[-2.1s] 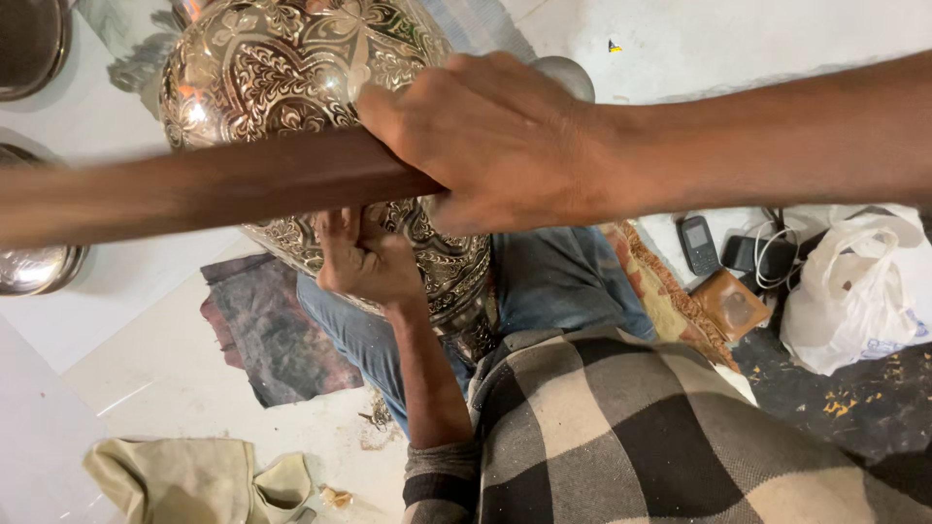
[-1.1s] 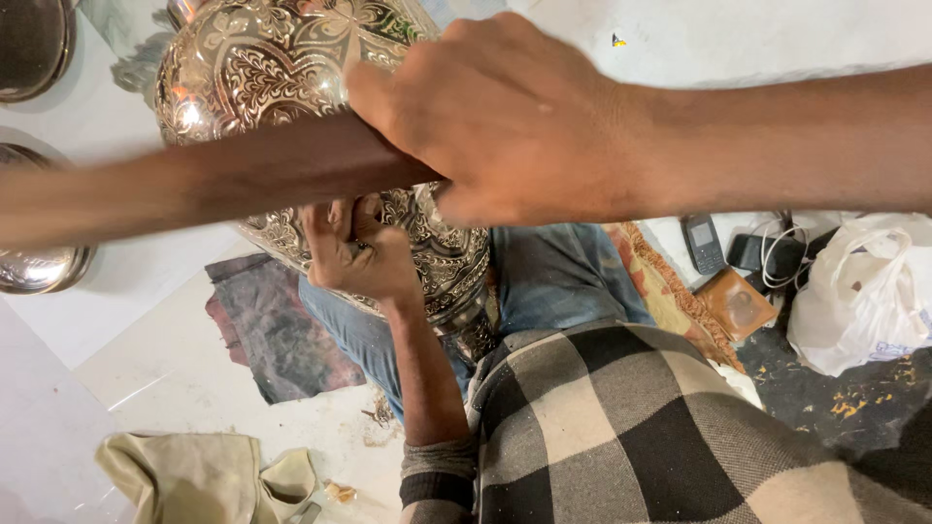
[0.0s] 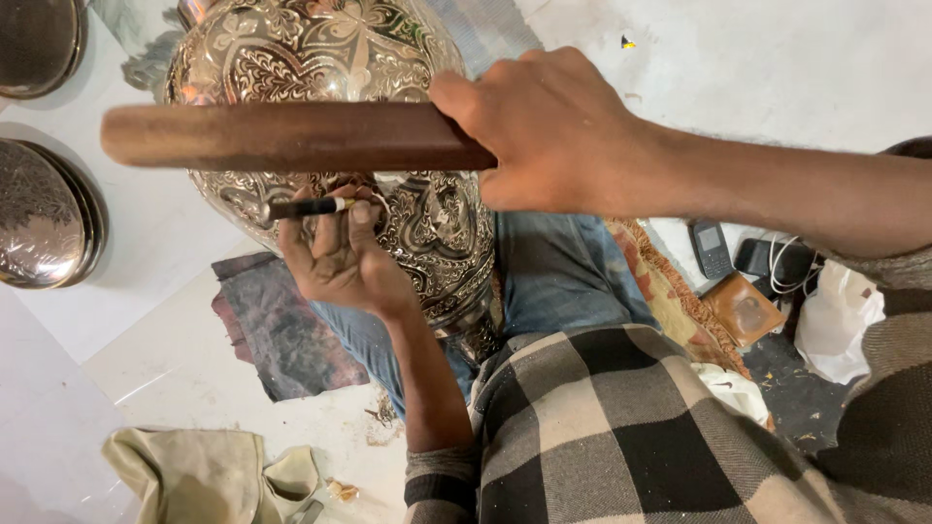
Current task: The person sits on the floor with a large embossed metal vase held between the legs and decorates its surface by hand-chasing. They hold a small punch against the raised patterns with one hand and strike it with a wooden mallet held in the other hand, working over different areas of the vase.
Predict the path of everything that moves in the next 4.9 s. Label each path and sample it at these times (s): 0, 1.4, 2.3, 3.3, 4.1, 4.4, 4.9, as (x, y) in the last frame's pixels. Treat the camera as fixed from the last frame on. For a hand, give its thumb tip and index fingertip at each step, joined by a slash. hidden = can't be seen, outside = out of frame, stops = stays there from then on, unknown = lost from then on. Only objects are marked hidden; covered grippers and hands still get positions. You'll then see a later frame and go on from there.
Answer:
wooden mallet stick: (323, 137) (249, 260) (276, 245) (280, 264) (369, 255) (346, 208) (375, 243)
small dark metal punch: (310, 207) hidden hidden hidden hidden (341, 248) (344, 250)
left hand: (351, 202)/(301, 200) (380, 221)/(343, 221) (366, 231)/(322, 215) (386, 236)/(327, 226) (387, 225)/(341, 226) (384, 236)/(325, 232) (392, 240)/(349, 219)
right hand: (496, 175)/(475, 115) (371, 261)/(433, 197) (449, 176)/(430, 140) (462, 204)/(455, 175) (431, 201)/(404, 152) (499, 194)/(474, 153) (471, 193)/(505, 181)

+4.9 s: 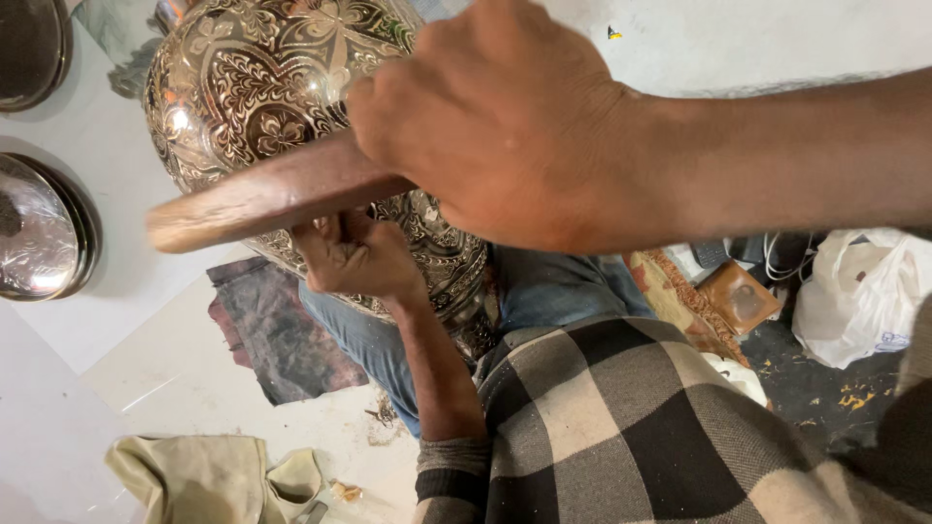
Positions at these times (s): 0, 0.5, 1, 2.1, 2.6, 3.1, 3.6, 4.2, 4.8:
wooden mallet stick: (291, 189) (260, 192) (177, 232) (227, 239) (253, 207) (182, 228) (189, 227) (249, 198) (283, 209)
left hand: (348, 212)/(299, 190) (334, 210)/(291, 207) (355, 211)/(311, 208) (355, 206)/(338, 204) (350, 215)/(319, 196) (349, 207)/(318, 186) (347, 209)/(300, 205) (362, 198)/(323, 182) (379, 192)/(339, 181)
right hand: (399, 135)/(432, 118) (449, 172)/(403, 108) (336, 219)/(324, 143) (399, 151)/(410, 136) (396, 138)/(407, 116) (338, 180)/(339, 125) (403, 170)/(379, 129) (352, 137)/(418, 117) (397, 161)/(415, 113)

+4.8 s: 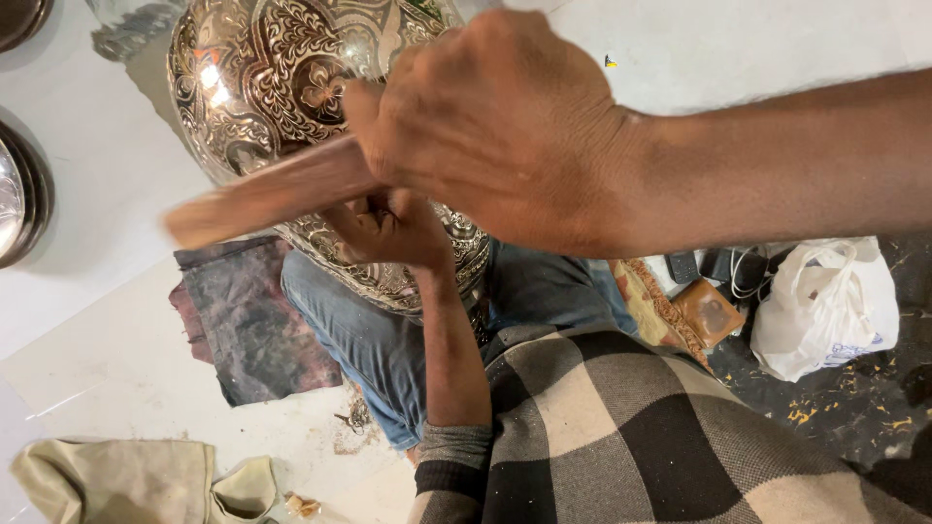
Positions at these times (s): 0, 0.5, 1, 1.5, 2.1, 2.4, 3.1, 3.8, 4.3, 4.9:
wooden mallet stick: (299, 185) (255, 200) (299, 154) (216, 143) (580, 174) (633, 203) (302, 204) (145, 293) (178, 279) (127, 297)
small dark metal punch: hidden hidden hidden hidden (253, 152) (336, 179) (335, 230) hidden hidden hidden
left hand: (379, 189)/(339, 174) (382, 186)/(344, 174) (379, 185)/(329, 154) (373, 162)/(325, 134) (299, 159)/(240, 120) (373, 194)/(324, 158) (348, 239)/(302, 227) (330, 268)/(289, 243) (312, 258)/(275, 243) (299, 267)/(259, 248)
right hand: (418, 152)/(444, 106) (446, 145)/(432, 105) (430, 72)/(462, 45) (452, 102)/(409, 30) (543, 249)/(558, 239) (593, 290)/(604, 262) (518, 225)/(453, 171) (407, 235)/(289, 165) (371, 233)/(325, 183) (342, 246)/(246, 170)

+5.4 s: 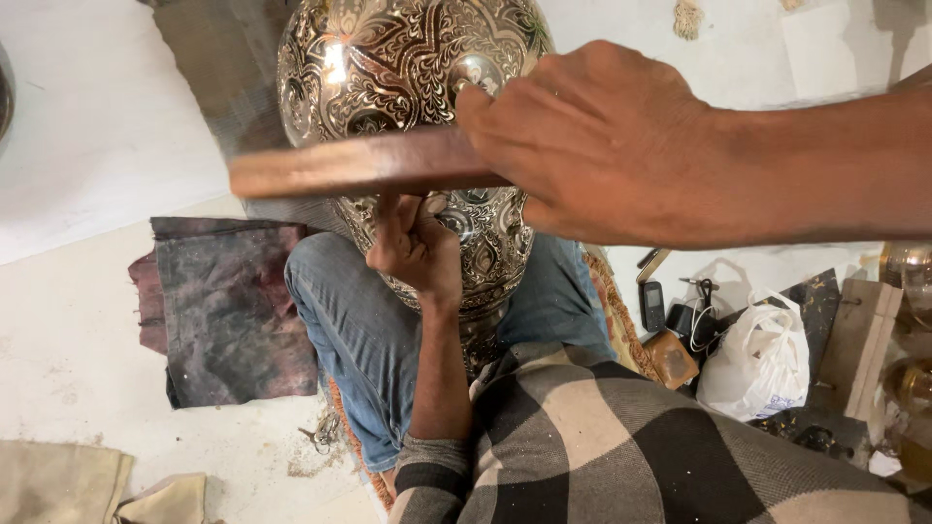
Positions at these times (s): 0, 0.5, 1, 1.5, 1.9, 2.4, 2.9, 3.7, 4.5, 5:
wooden mallet stick: (386, 163) (376, 175) (271, 75) (256, 68) (347, 93) (326, 69) (319, 97) (385, 137) (375, 96) (399, 113)
small dark metal punch: hidden hidden (395, 171) (395, 177) (365, 157) (394, 160) (401, 165) (410, 177) (405, 165) (408, 164)
left hand: (410, 202)/(400, 178) (405, 213)/(383, 172) (400, 183)/(380, 153) (398, 195)/(374, 162) (391, 176)/(357, 142) (399, 169)/(379, 146) (395, 180)/(384, 156) (389, 183)/(374, 150) (391, 178)/(388, 150) (396, 176)/(385, 143)
right hand: (556, 158)/(509, 101) (544, 158)/(489, 92) (539, 133)/(496, 79) (497, 157)/(453, 78) (532, 164)/(494, 114) (512, 162)/(489, 89) (564, 157)/(540, 110) (550, 162)/(522, 108) (564, 167)/(545, 119) (580, 173)/(556, 123)

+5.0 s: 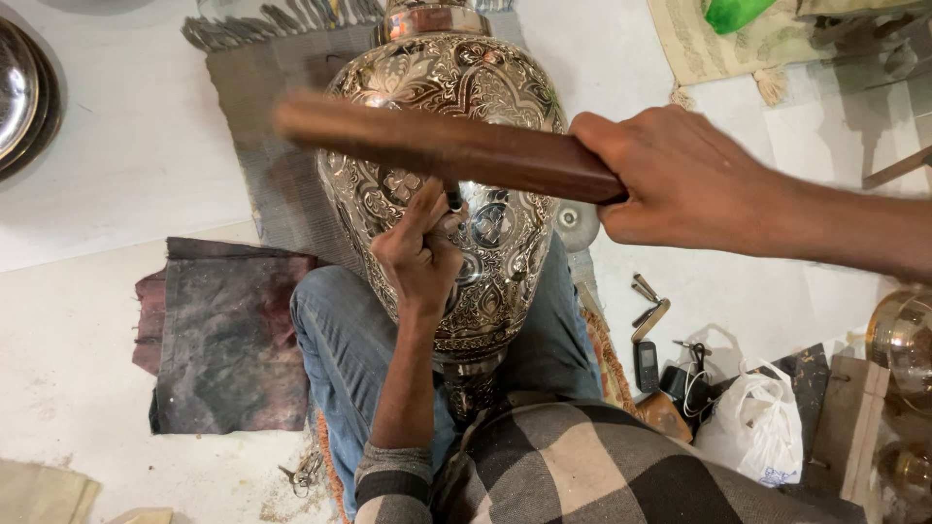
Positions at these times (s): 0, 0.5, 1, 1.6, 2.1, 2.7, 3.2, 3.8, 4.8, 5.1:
wooden mallet stick: (459, 148) (479, 147) (454, 129) (449, 134) (537, 161) (560, 68) (453, 74) (442, 71) (458, 53) (434, 101)
small dark metal punch: (453, 195) (456, 186) (449, 181) (399, 168) (429, 159) (412, 157) (411, 153) (411, 157) (420, 151) (427, 161)
left hand: (439, 205)/(437, 175) (441, 188)/(443, 165) (435, 200)/(436, 178) (429, 200)/(402, 155) (407, 181)/(421, 132) (395, 171)/(412, 115) (386, 174)/(412, 102) (387, 166)/(411, 98) (395, 164)/(425, 92) (396, 168)/(428, 89)
right hand: (614, 212)/(595, 168) (612, 201)/(601, 163) (597, 178)/(589, 135) (565, 230)/(547, 190) (553, 263)/(561, 240) (540, 150)/(553, 114) (535, 149)/(540, 109) (527, 154)/(536, 112) (547, 160)/(551, 125) (566, 168)/(567, 131)

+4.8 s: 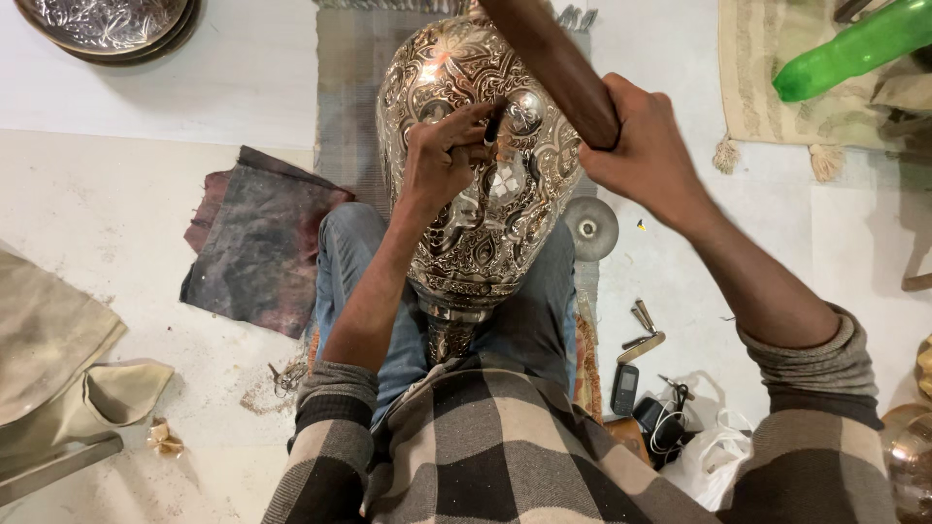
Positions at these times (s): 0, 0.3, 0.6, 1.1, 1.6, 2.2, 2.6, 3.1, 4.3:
wooden mallet stick: (543, 55) (515, 88) (555, 60) (528, 98) (604, 48) (528, 75) (565, 68) (596, 199) (530, 83)
small dark metal punch: (494, 122) (496, 131) (502, 122) (504, 129) (517, 116) (506, 121) (484, 96) (491, 119) (500, 125)
left hand: (472, 129)/(511, 77) (471, 131)/(514, 75) (476, 128)/(518, 76) (502, 111)/(526, 89) (502, 112)/(532, 82) (490, 117)/(519, 95) (500, 123)/(499, 71) (492, 136)/(509, 107) (471, 138)/(515, 98)
right hand: (588, 153)/(599, 128) (602, 166)/(611, 137) (605, 164)/(618, 138) (611, 181)/(622, 152) (607, 154)/(615, 120) (607, 152)/(612, 120) (590, 172)/(602, 139) (571, 276)/(585, 255) (610, 184)/(617, 150)

